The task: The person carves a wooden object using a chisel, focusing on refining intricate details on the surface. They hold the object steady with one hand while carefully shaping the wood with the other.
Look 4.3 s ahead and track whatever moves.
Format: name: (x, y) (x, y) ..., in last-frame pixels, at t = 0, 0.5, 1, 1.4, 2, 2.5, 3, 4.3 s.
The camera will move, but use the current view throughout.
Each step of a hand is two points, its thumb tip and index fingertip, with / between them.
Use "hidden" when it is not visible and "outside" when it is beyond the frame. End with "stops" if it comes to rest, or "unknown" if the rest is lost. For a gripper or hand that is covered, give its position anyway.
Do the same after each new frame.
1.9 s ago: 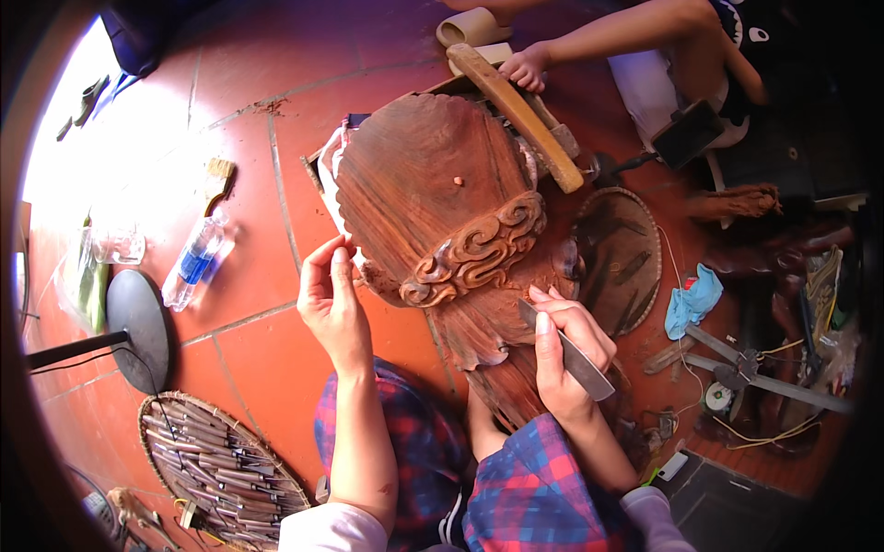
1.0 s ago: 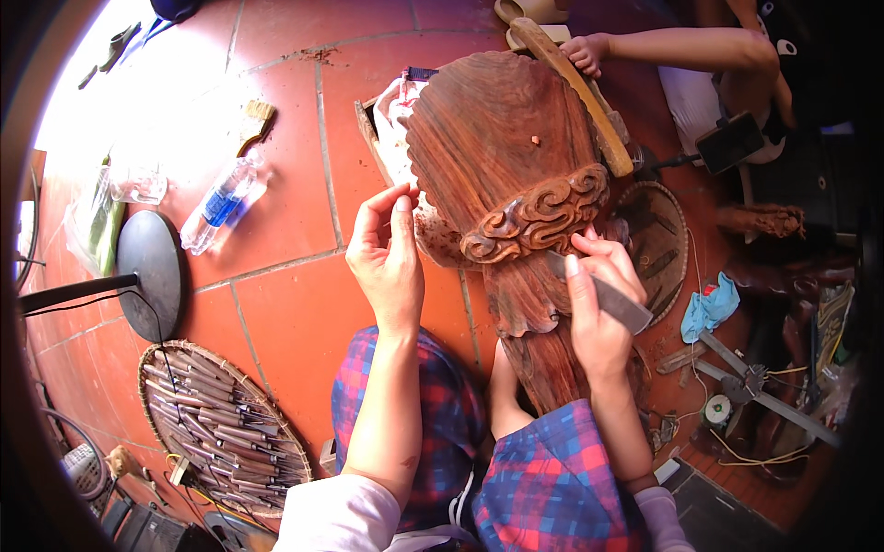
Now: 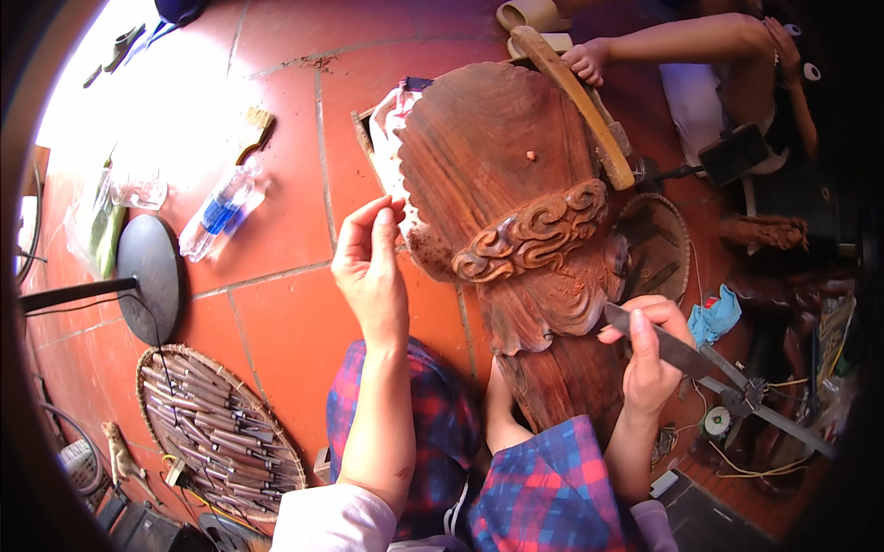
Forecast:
wide flat steel scraper blade: (659, 341) (683, 307) (750, 285) (633, 313) hidden hidden hidden hidden
long narrow steel scraper with rounded ends: hidden hidden hidden hidden hidden (625, 230) (760, 291) (642, 309)
right hand: (632, 313)/(629, 324) (657, 298)/(657, 289) (746, 289)/(737, 271) (626, 318)/(625, 321) (616, 241)/(618, 249) (629, 220)/(632, 225) (751, 365)/(767, 274) (603, 304)/(603, 289)

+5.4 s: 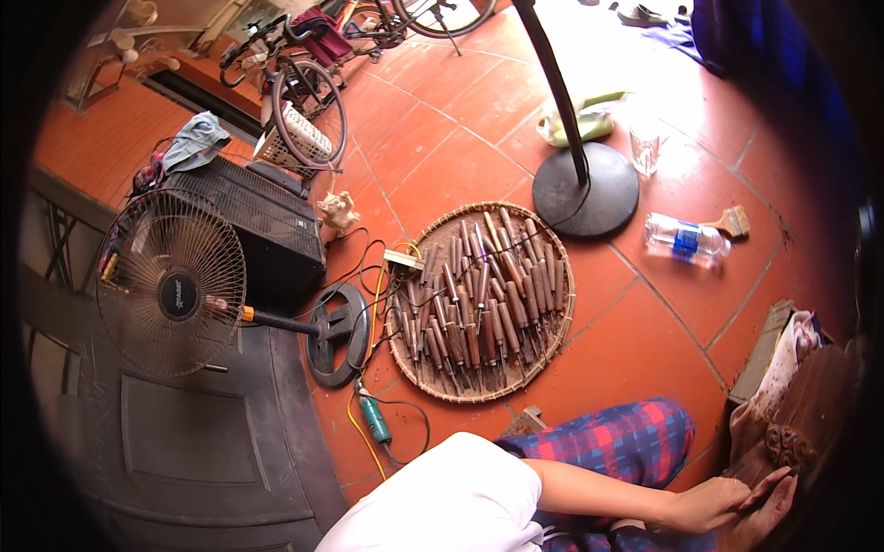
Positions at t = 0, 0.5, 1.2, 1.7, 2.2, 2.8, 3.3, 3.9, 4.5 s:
long narrow steel scraper with rounded ends: hidden hidden (783, 436) (768, 443) (727, 462) (737, 458) (742, 465) (785, 455) (782, 450)
left hand: (730, 518)/(736, 507) (742, 506)/(745, 498) (750, 487)/(756, 469) (735, 485)/(741, 470) (725, 492)/(740, 460) (713, 499)/(730, 469) (719, 493)/(735, 463) (751, 500)/(763, 482) (747, 490)/(762, 471)
right hand: (790, 468)/(775, 474) (797, 455)/(778, 462) (807, 418)/(781, 444) (794, 423)/(772, 446) (717, 446)/(728, 450) (740, 443)/(753, 439) (753, 440)/(756, 451) (821, 451)/(779, 468) (816, 447)/(778, 465)

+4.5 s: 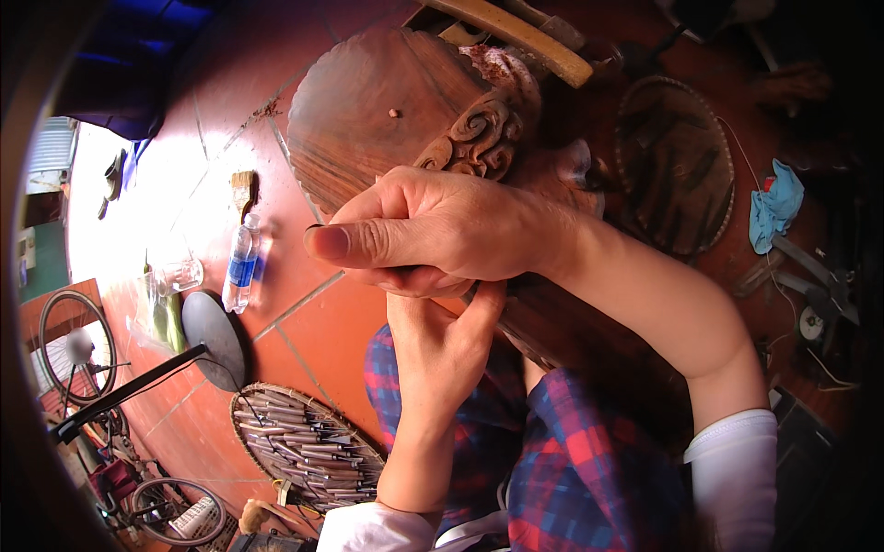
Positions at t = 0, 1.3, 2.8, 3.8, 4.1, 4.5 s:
long narrow steel scraper with rounded ends: (387, 258) (402, 251) (398, 282) (430, 311) (417, 320) (406, 323)
left hand: (493, 273)/(471, 238) (503, 271)/(435, 226) (492, 290)/(463, 284) (513, 286)/(430, 244) (492, 293)/(424, 252) (486, 292)/(446, 267)
right hand: (310, 242)/(385, 301) (340, 223)/(398, 267) (319, 271)/(393, 293) (362, 344)/(375, 331) (347, 350)/(357, 339) (349, 341)/(362, 335)

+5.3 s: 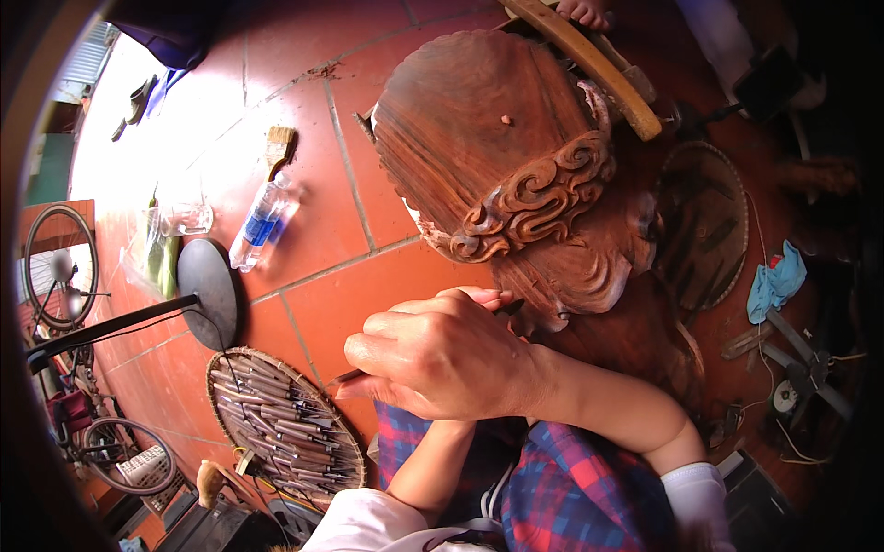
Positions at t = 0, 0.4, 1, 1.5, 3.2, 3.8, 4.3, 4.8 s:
long narrow steel scraper with rounded ends: (431, 342) (465, 288) (474, 289) (449, 310) (531, 209) (530, 206) (541, 208) (548, 205)
left hand: (522, 309)/(486, 263) (554, 296)/(484, 236) (509, 300)/(450, 239) (524, 296)/(469, 240) (554, 268)/(496, 169) (549, 257)/(515, 212) (554, 258)/(517, 213) (547, 253)/(512, 205)
right hand: (351, 398)/(384, 362) (410, 305)/(431, 291) (409, 292)/(429, 284) (406, 308)/(416, 292) (503, 147)/(512, 221) (499, 145)/(513, 225) (505, 138)/(516, 212) (512, 132)/(517, 206)

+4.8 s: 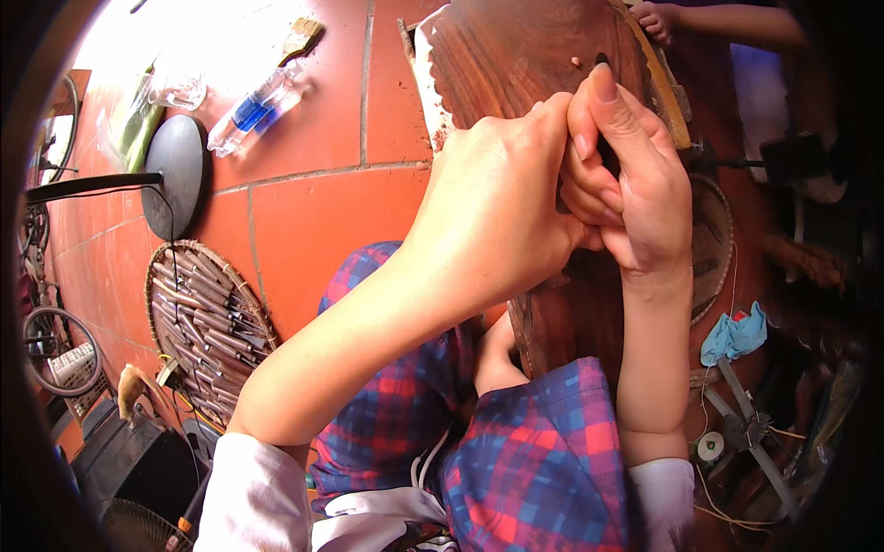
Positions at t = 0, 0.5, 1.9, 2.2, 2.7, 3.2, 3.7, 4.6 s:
long narrow steel scraper with rounded ends: (606, 149) (590, 152) (662, 224) (667, 237) (673, 262) (467, 268) (485, 251) hidden
left hand: (576, 203)/(562, 140) (564, 208)/(546, 138) (602, 320)/(603, 251) (603, 324)/(604, 254) (590, 321)/(571, 246) (529, 276)/(512, 270) (543, 265)/(523, 219) (495, 251)/(490, 222)
right hand: (607, 61)/(583, 133) (577, 62)/(566, 138) (611, 226)/(605, 222) (612, 240)/(605, 232) (594, 247)/(593, 233) (303, 319)/(345, 287) (354, 250)/(393, 239) (363, 278)/(366, 201)

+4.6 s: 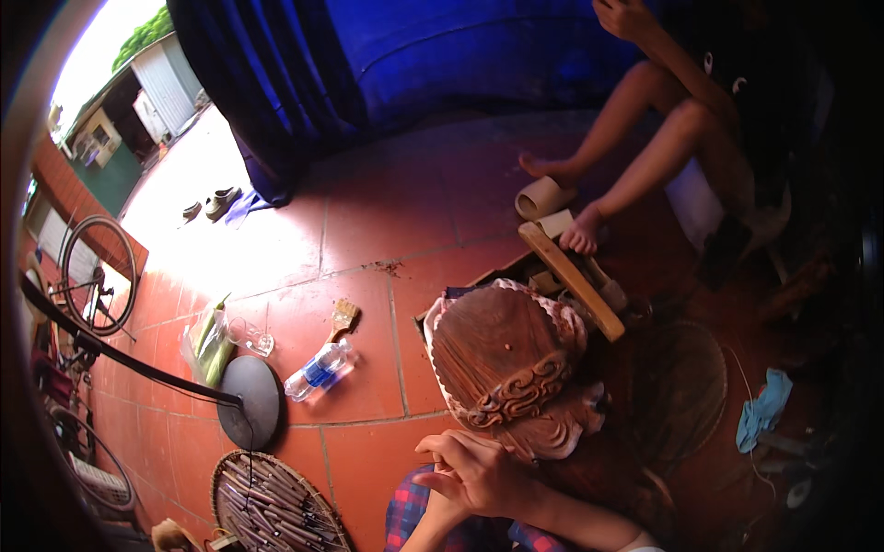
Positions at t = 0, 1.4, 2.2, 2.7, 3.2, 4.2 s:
long narrow steel scraper with rounded ends: hidden (496, 446) (486, 448) (488, 443) (475, 465) (482, 466)
left hand: (506, 452)/(502, 437) (553, 431)/(537, 405) (544, 422)/(528, 407) (535, 420)/(522, 411) (479, 457)/(474, 457) (523, 460)/(514, 457)
right hand: (430, 467)/(429, 440) (429, 451)/(447, 442) (434, 447)/(439, 441) (433, 439)/(443, 436) (404, 460)/(409, 430) (423, 480)/(432, 463)

